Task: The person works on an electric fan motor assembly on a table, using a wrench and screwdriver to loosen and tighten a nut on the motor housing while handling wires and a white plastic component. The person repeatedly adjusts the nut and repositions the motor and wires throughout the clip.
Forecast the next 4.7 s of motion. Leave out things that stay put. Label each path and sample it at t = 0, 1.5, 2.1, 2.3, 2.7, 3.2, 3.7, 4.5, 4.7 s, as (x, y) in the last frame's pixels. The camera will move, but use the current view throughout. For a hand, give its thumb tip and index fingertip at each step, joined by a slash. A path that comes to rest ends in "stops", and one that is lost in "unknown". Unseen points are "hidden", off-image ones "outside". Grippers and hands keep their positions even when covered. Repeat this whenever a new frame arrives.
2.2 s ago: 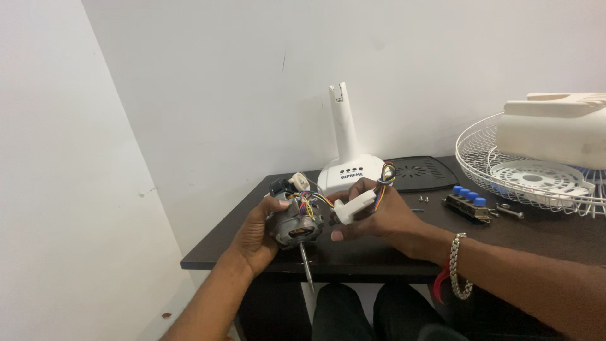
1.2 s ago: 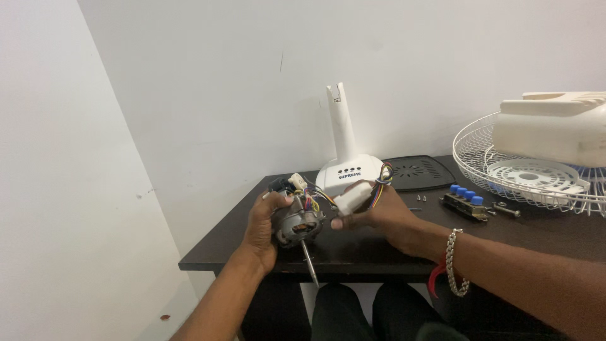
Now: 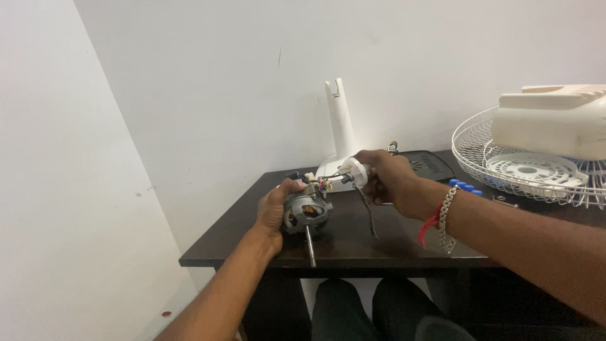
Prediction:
white plastic neck joint with coloured wires: (355, 171) (332, 169) (351, 169) (354, 168) (348, 147) (351, 169) (359, 179) (360, 196) (356, 190)
right hand: (358, 157)/(361, 178) (342, 183)/(350, 176) (355, 174)/(357, 183) (357, 167)/(353, 179) (349, 156)/(349, 151) (355, 177)/(365, 185) (360, 191)/(360, 187) (364, 194)/(364, 200) (364, 190)/(360, 195)

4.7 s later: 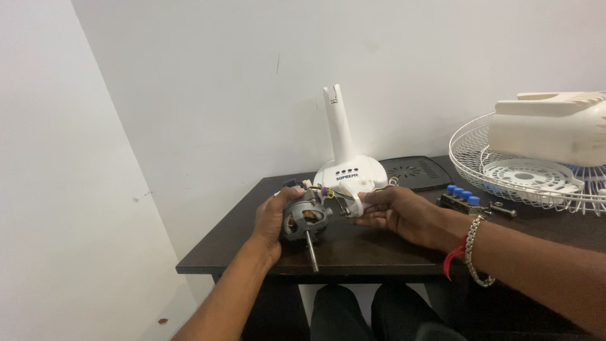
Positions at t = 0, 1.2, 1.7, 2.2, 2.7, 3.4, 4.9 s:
white plastic neck joint with coloured wires: (355, 195) (355, 200) (353, 210) (354, 212) (360, 214) (355, 218) (353, 222)
left hand: (299, 191)/(303, 195) (304, 187)/(302, 200) (301, 187)/(302, 200) (300, 186)/(297, 201) (304, 190)/(294, 197) (305, 193)/(310, 207) (307, 198)/(289, 197)
right hand: (364, 195)/(359, 199) (358, 198)/(360, 199) (360, 209)/(371, 211) (361, 215)/(359, 198) (352, 231)/(347, 212) (344, 229)/(342, 214) (349, 230)/(345, 218)

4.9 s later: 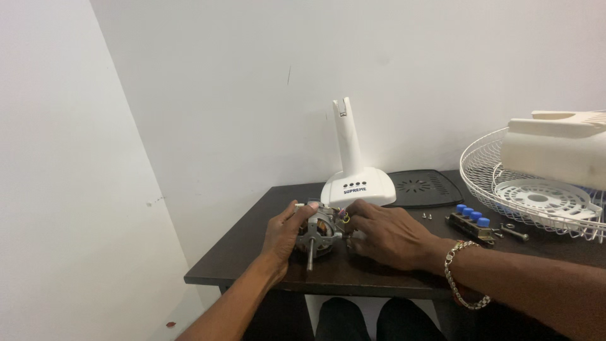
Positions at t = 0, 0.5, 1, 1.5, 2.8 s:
left hand: (313, 209)/(294, 206) (313, 209)/(310, 214) (313, 203)/(317, 218) (313, 207)/(296, 206) (313, 204)/(303, 199)
right hand: (354, 242)/(351, 230) (354, 243)/(353, 232) (352, 242)/(349, 232) (357, 244)/(351, 223) (351, 228)/(349, 223)

